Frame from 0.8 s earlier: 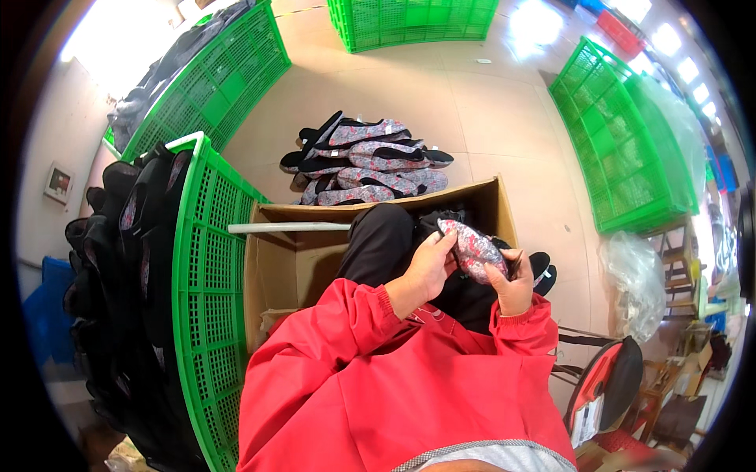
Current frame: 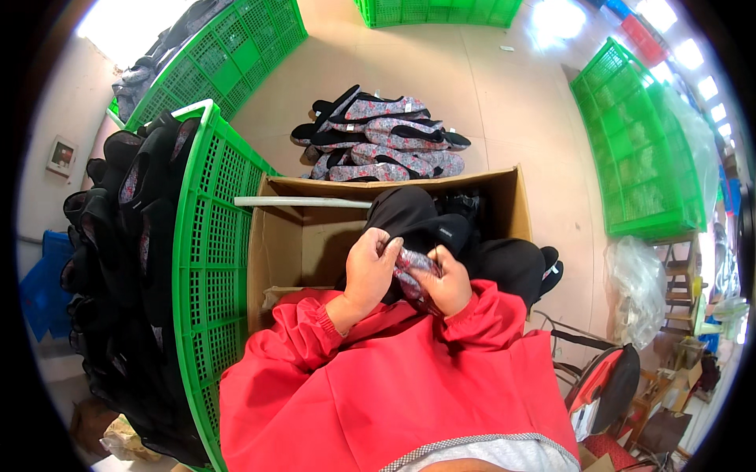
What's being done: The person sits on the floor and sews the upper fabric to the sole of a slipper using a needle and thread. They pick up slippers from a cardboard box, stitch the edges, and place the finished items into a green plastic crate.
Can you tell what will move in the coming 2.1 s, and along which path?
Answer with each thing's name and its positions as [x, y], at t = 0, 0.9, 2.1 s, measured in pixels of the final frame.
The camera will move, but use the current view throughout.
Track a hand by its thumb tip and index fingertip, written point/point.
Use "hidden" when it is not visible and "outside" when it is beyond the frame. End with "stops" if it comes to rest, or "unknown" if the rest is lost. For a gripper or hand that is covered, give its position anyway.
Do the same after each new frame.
floral fabric slipper: [412, 269] [408, 224] [402, 224]
right hand: [412, 270]/[427, 266] [407, 201]/[410, 204] [409, 205]/[422, 211]

